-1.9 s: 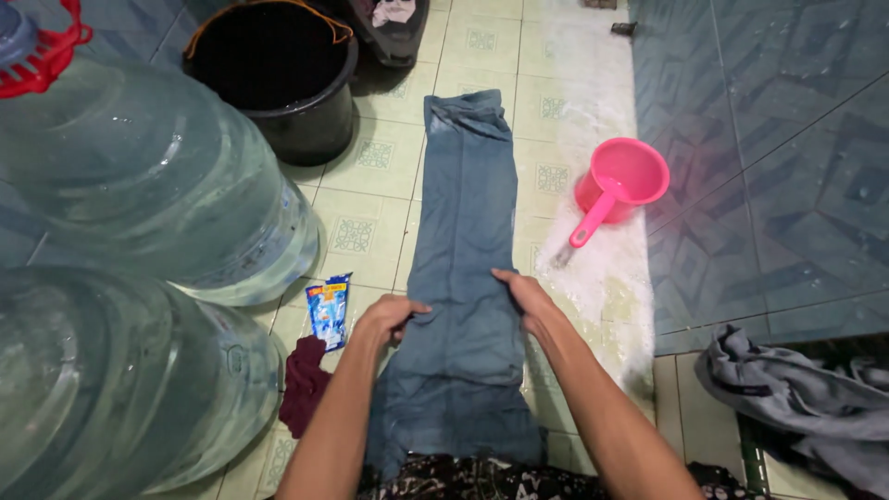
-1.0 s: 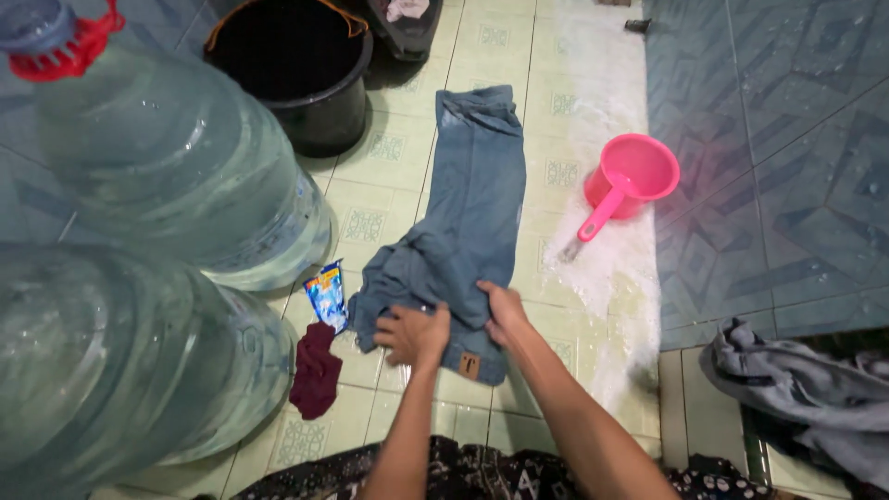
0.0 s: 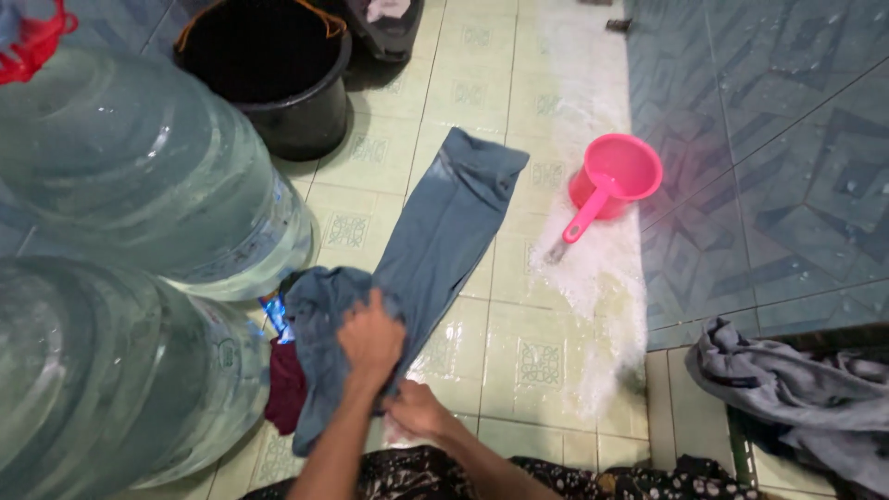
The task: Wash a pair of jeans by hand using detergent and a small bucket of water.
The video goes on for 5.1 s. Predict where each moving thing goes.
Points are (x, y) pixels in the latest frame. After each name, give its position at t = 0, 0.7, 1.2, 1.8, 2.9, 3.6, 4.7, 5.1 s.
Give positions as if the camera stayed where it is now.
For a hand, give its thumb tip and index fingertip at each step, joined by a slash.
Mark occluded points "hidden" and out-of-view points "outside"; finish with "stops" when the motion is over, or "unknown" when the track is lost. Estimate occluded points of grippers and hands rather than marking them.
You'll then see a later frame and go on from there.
blue jeans: (396, 292) (401, 314) (412, 334) (400, 345) (403, 343) (407, 349) stops
left hand: (401, 320)/(373, 286) (337, 331)/(312, 333) (398, 315)/(380, 297) (374, 330)/(349, 324) (424, 340)/(416, 304) (444, 368)/(422, 307) (445, 358)/(428, 305) (448, 354)/(431, 304)
right hand: (385, 386)/(383, 387) (455, 352)/(458, 357) (489, 280)/(512, 275) (520, 307)/(535, 309) (538, 264)/(549, 263) (504, 317)/(503, 282) (503, 330)/(524, 297) (497, 331)/(523, 295)

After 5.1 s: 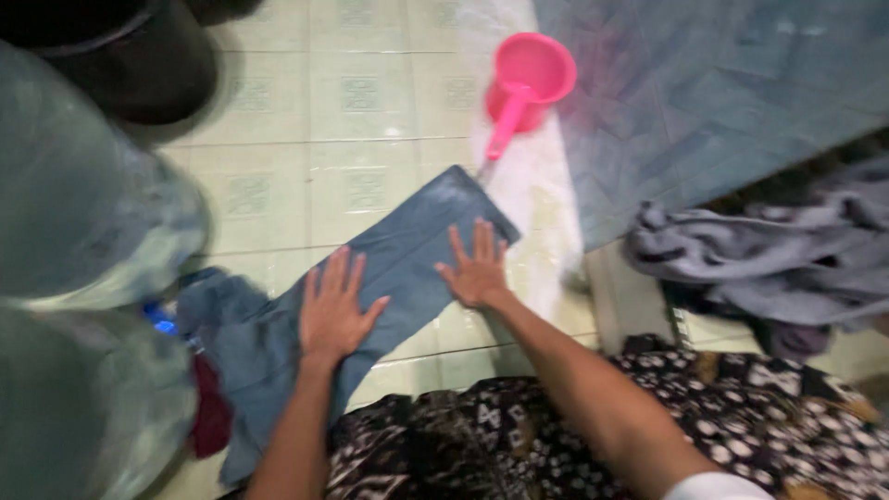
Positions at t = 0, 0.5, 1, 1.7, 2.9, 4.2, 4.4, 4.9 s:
blue detergent sachet: (161, 321) (161, 321) hidden hidden (247, 249) (429, 272) stops
left hand: (386, 299)/(357, 253) (386, 303)/(348, 255) (240, 287)/(210, 298) (219, 302)/(207, 304) (248, 309)/(226, 311) (419, 293)/(422, 288) (421, 292)/(419, 290) (421, 292)/(414, 293)
right hand: (433, 268)/(451, 228) (429, 267)/(447, 229) (226, 271)/(222, 261) (186, 316)/(201, 299) (263, 248)/(255, 254) (428, 293)/(426, 286) stops

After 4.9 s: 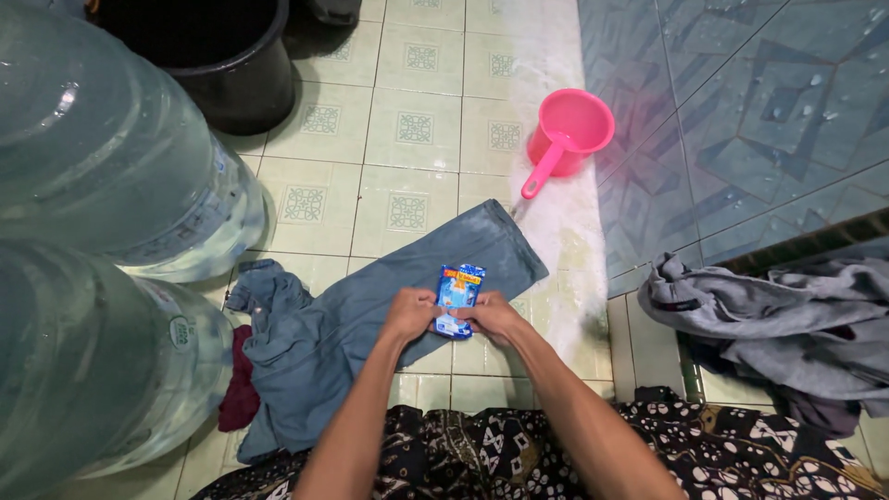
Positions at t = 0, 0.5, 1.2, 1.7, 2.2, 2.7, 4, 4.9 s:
blue detergent sachet: (457, 300) (455, 295) (435, 283) (431, 272) (425, 271) (379, 274) (420, 263) (452, 283)
pink water dipper: (569, 133) (569, 133) (569, 133) (568, 130) (515, 147) (449, 229) (522, 132) (525, 126)
left hand: (444, 312)/(437, 312) (443, 305)/(444, 310) (429, 291)/(429, 294) (423, 280)/(423, 284) (422, 278)/(424, 279) (382, 285)/(384, 283) (419, 282)/(420, 260) (444, 287)/(444, 280)
right hand: (451, 313)/(454, 312) (458, 300)/(450, 303) (490, 259)/(494, 287) (547, 158)/(540, 160) (536, 196)/(552, 188) (496, 269)/(503, 251) (531, 162)/(550, 161) (455, 288)/(455, 282)

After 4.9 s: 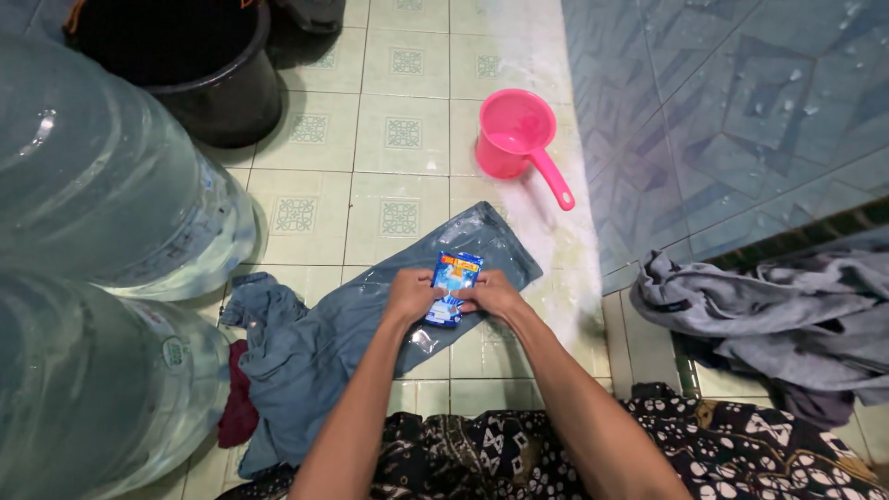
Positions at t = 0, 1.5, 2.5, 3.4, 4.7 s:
blue detergent sachet: (451, 289) (460, 286) (457, 296) (458, 301) (389, 260)
left hand: (444, 293)/(443, 285) (454, 283)/(452, 281) (442, 275)/(441, 280) (441, 285)/(444, 288) (373, 265)/(378, 265)
right hand: (454, 293)/(454, 287) (464, 288)/(463, 285) (464, 272)/(462, 288) (452, 285)/(451, 289) (436, 298)/(439, 263)

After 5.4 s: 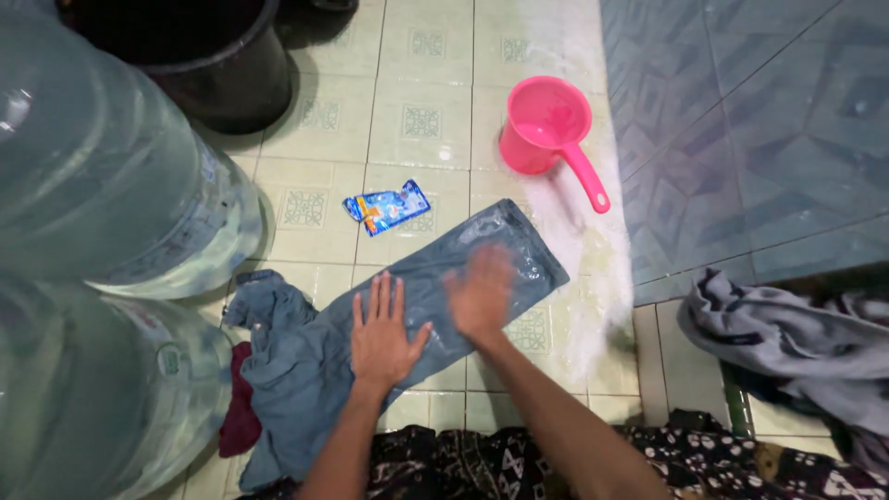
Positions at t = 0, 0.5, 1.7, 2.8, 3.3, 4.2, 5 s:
small scrub brush: (568, 203) (568, 203) (551, 186) (457, 237) (491, 220) (463, 252) (464, 248)
left hand: (431, 326)/(399, 280) (427, 328)/(406, 281) (443, 350)/(427, 296) (440, 337)/(381, 282) (440, 341)/(383, 288) (424, 327)/(384, 285) (424, 326)/(388, 281)
right hand: (450, 273)/(483, 243) (437, 303)/(433, 260) (540, 216)/(545, 179) (445, 246)/(448, 235) (479, 222)/(491, 217) (454, 261)/(462, 258) (456, 261)/(461, 258)

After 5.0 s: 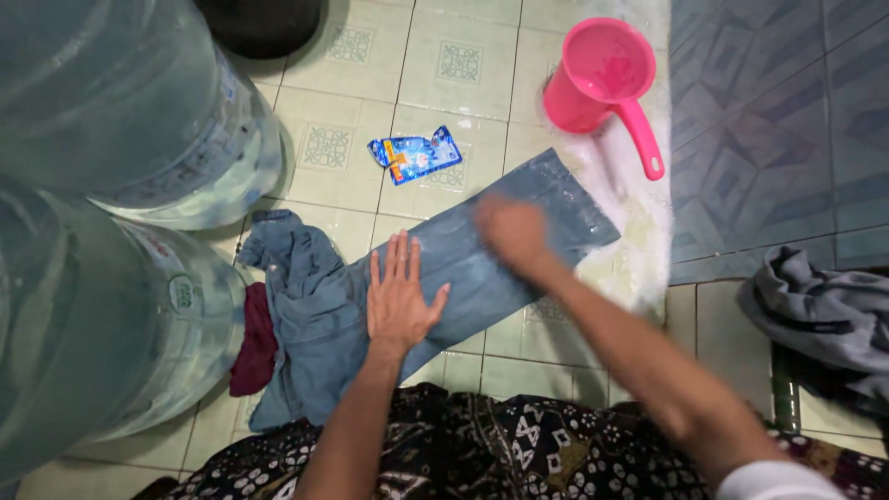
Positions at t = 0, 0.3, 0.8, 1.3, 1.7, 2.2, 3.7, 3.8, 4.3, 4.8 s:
small scrub brush: (490, 208) (505, 206) (483, 221) (456, 247) (458, 240) (474, 226) (537, 187) (463, 235) (513, 185) (524, 179)
left hand: (447, 284)/(413, 235) (451, 285)/(404, 237) (447, 287)/(406, 239) (447, 285)/(408, 236) (449, 282)/(409, 234) (447, 283)/(408, 235) (440, 277)/(413, 237) (439, 274)/(412, 234) (435, 274)/(412, 234) (430, 289)/(433, 246)
right hand: (484, 221)/(489, 218) (501, 213)/(505, 211) (483, 239)/(486, 238) (457, 256)/(461, 249) (457, 251)/(465, 244) (479, 245)/(493, 233) (541, 205)/(549, 205) (471, 251)/(482, 252) (510, 195)/(525, 195) (521, 198)/(534, 200)

